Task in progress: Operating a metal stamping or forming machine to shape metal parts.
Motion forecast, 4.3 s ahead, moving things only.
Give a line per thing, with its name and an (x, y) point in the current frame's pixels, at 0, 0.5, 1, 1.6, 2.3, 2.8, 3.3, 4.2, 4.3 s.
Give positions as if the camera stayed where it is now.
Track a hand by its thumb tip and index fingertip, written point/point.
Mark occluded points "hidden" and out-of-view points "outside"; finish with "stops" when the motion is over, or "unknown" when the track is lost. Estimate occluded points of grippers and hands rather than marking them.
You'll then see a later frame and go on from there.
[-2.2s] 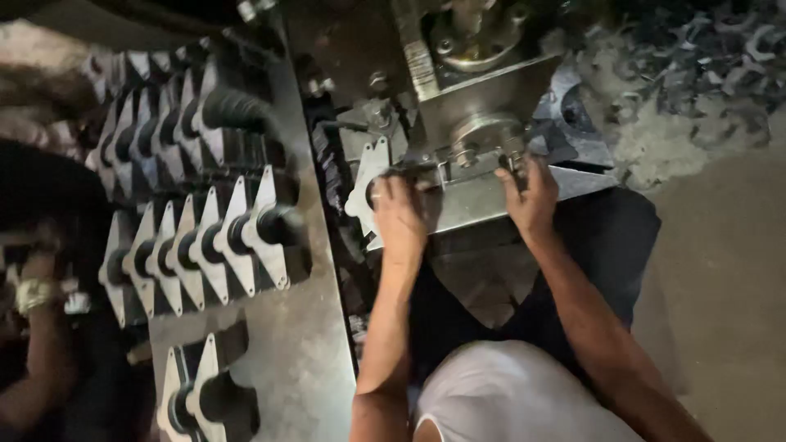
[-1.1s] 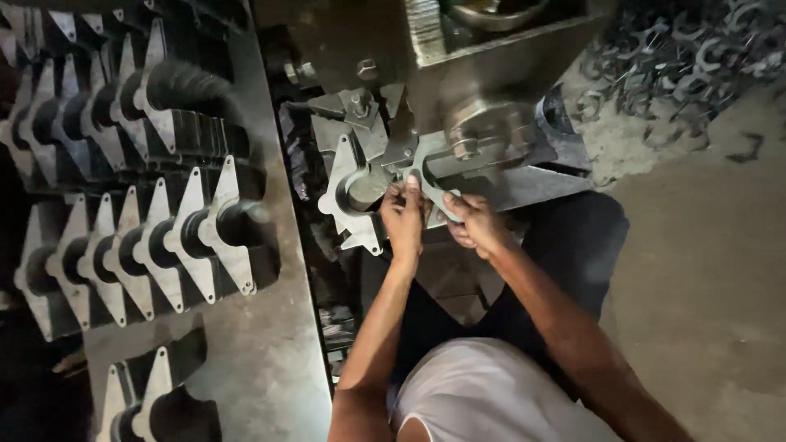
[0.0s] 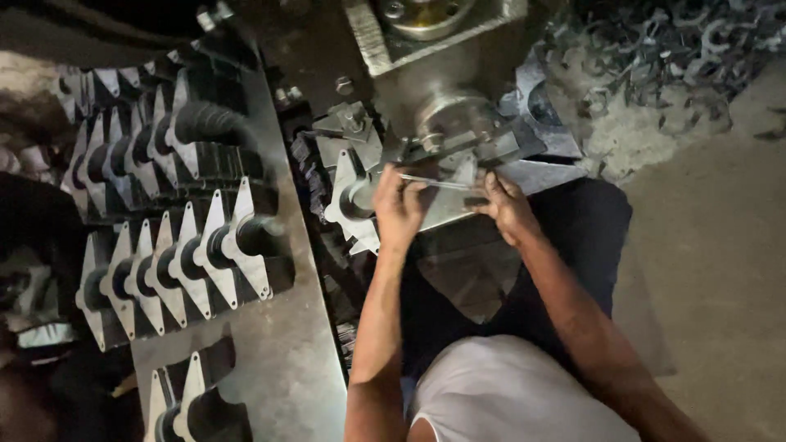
curved metal bracket plate: (447, 182) (467, 177) (471, 172) (478, 164) (452, 158) (457, 161) (479, 164) hidden hidden
curved metal bracket plate: (338, 209) (338, 209) (338, 209) (338, 209) (338, 209) (338, 209) (340, 201) (415, 186) (416, 183)
left hand: (416, 185)/(416, 175) (443, 212)/(445, 204) (453, 209)/(450, 207) (462, 184)/(474, 157) (421, 191)/(416, 187) (425, 187)/(417, 186) (372, 190)/(353, 182) (414, 190)/(415, 206) (404, 184)/(414, 197)
right hand: (490, 172)/(465, 174) (468, 199)/(455, 193) (466, 205)/(457, 196) (480, 183)/(486, 167) (482, 171)/(486, 164) (483, 165)/(490, 158) (473, 167)/(484, 153) (450, 211)/(439, 230) (444, 198)/(438, 214)

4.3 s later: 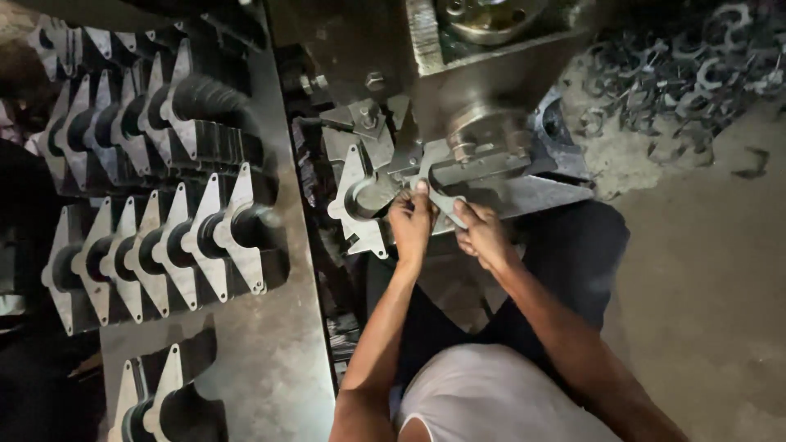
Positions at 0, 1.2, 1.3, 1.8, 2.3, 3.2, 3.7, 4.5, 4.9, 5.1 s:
curved metal bracket plate: (432, 184) (454, 211) (459, 209) (484, 184) (481, 181) (463, 169) (470, 177) (495, 170) hidden hidden
curved metal bracket plate: (341, 205) (341, 205) (341, 205) (341, 205) (341, 205) (341, 205) (341, 205) (342, 187) (333, 199) (378, 226)
left hand: (421, 184)/(429, 198) (425, 193)/(423, 198) (431, 195)/(434, 195) (455, 217)/(452, 214) (460, 218)/(457, 215) (438, 203)/(424, 189) (431, 193)/(425, 195) (337, 197)/(318, 180) (333, 199)/(312, 207) (364, 198)/(348, 205)
right hand: (459, 203)/(450, 218) (507, 208)/(483, 200) (497, 220)/(484, 220) (479, 208)/(469, 199) (474, 209)/(475, 187) (485, 195)/(495, 177) (489, 182)/(501, 177) (497, 182)/(504, 165) (545, 191)/(528, 195) (465, 236)/(445, 240)

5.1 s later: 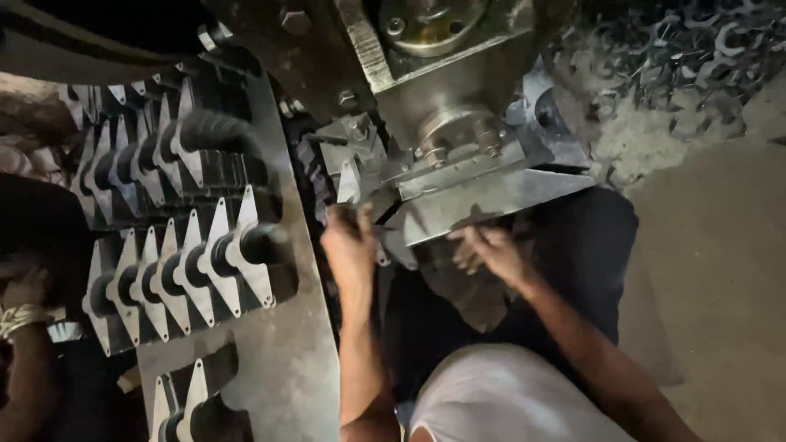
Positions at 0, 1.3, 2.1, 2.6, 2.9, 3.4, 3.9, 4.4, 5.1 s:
curved metal bracket plate: (383, 230) (444, 192) (474, 180) (476, 181) (467, 185) (478, 163) (457, 172) (462, 169) (469, 174)
left hand: (365, 205)/(353, 213) (439, 212)/(423, 204) (449, 202)/(451, 195) (456, 216)/(456, 211) (461, 218)/(460, 212) (459, 177)/(471, 149) (432, 200)/(424, 197) (433, 197)/(428, 198) (430, 195)/(433, 197)
right hand: (471, 229)/(453, 235) (497, 169)/(461, 199) (466, 212)/(456, 211) (472, 207)/(460, 200) (464, 202)/(461, 183) (482, 186)/(492, 165) (485, 186)/(493, 173) (492, 178)/(492, 174) (498, 177)/(494, 170)

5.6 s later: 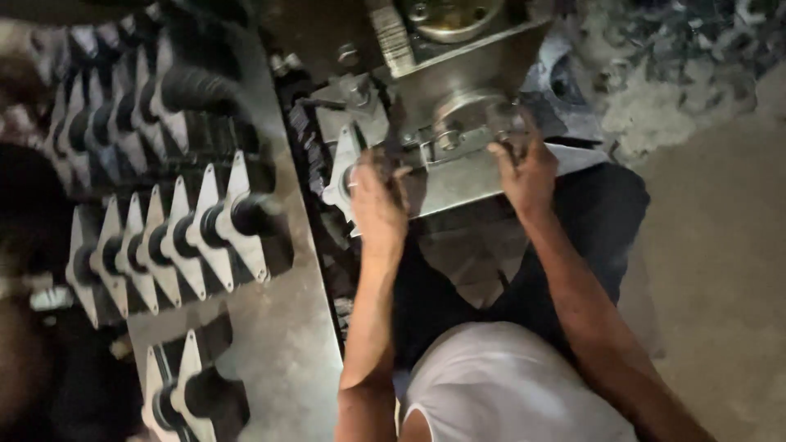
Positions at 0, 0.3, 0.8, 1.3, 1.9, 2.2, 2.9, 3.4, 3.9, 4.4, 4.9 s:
curved metal bracket plate: (336, 190) (346, 167) (438, 178) (435, 168) (456, 161) (465, 165) (483, 149) (476, 153) (485, 135) (464, 132) (472, 141)
left hand: (398, 171)/(381, 155) (340, 172)/(332, 189) (430, 172)/(417, 173) (427, 186)/(429, 192) (448, 182)/(425, 161) (434, 152)/(436, 148) (456, 189)/(463, 187) (455, 191)/(453, 192) (461, 153)/(470, 131) (428, 168)/(421, 163) (430, 162)/(425, 159)
right hand: (491, 144)/(518, 114) (501, 145)/(505, 137) (471, 200)/(458, 215) (467, 176)/(463, 199) (529, 154)/(484, 183) (526, 156)/(496, 144) (474, 186)/(464, 174) (466, 172)/(462, 152) (489, 163)/(504, 142) (498, 154)/(501, 139) (503, 146)/(500, 142)

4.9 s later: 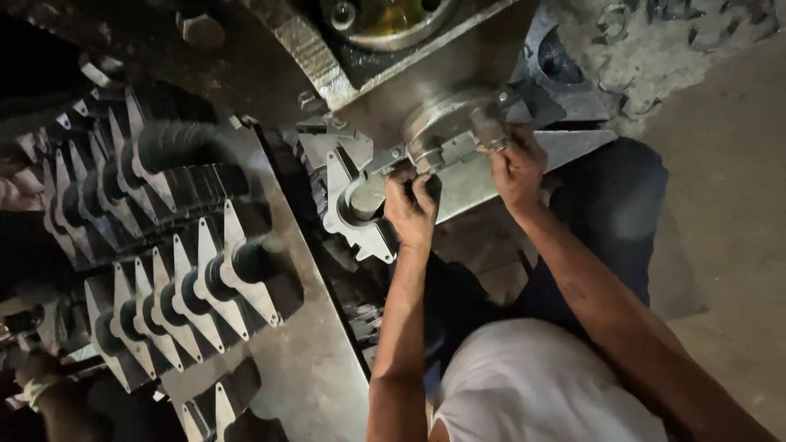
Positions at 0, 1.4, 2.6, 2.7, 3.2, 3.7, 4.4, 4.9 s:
curved metal bracket plate: (335, 217) (412, 186) (420, 172) (422, 182) (460, 163) (457, 162) (467, 144) (443, 148)
left hand: (417, 173)/(411, 172) (408, 176)/(416, 194) (415, 188)/(407, 160) (387, 176)/(388, 170) (441, 200)/(443, 194) (448, 201)/(441, 204) (448, 165)/(455, 139) (413, 182)/(407, 181)
right hand: (488, 142)/(485, 139) (454, 194)/(450, 212) (465, 160)/(451, 160) (470, 151)/(442, 150) (463, 186)/(449, 183) (459, 193)/(444, 186) (473, 164)/(480, 139) (478, 152)/(479, 141)

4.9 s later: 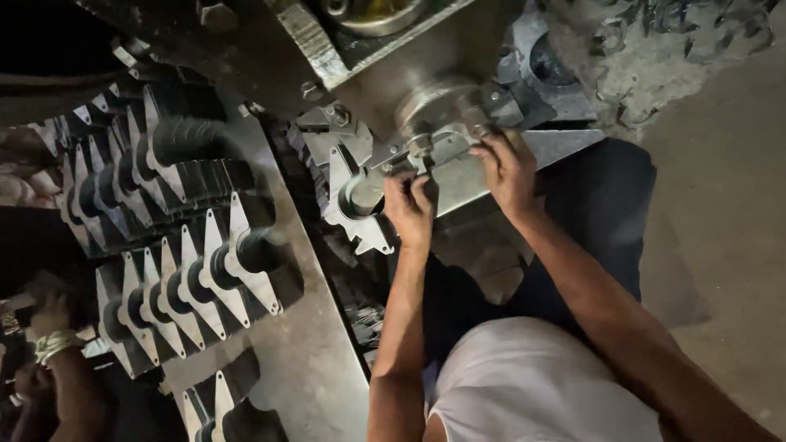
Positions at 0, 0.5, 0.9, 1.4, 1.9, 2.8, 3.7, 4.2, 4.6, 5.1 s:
curved metal bracket plate: (336, 207) (336, 207) (336, 207) (336, 207) (336, 207) (331, 199) (418, 170) (436, 185) (435, 171) (457, 168)
left hand: (416, 177)/(411, 177) (410, 177)/(410, 178) (417, 186)/(398, 173) (411, 177)/(404, 167) (413, 174)/(406, 167) (324, 199)/(318, 213) (416, 196)/(425, 206) (433, 201)/(413, 192) (412, 175)/(415, 169) (435, 190)/(436, 184)
right hand: (478, 146)/(479, 136) (476, 145)/(487, 132) (474, 150)/(471, 137) (477, 144)/(472, 127) (476, 142)/(474, 128) (509, 121)/(511, 111) (451, 179)/(452, 200) (486, 162)/(452, 203) (485, 145)/(457, 143) (450, 203)/(439, 198)

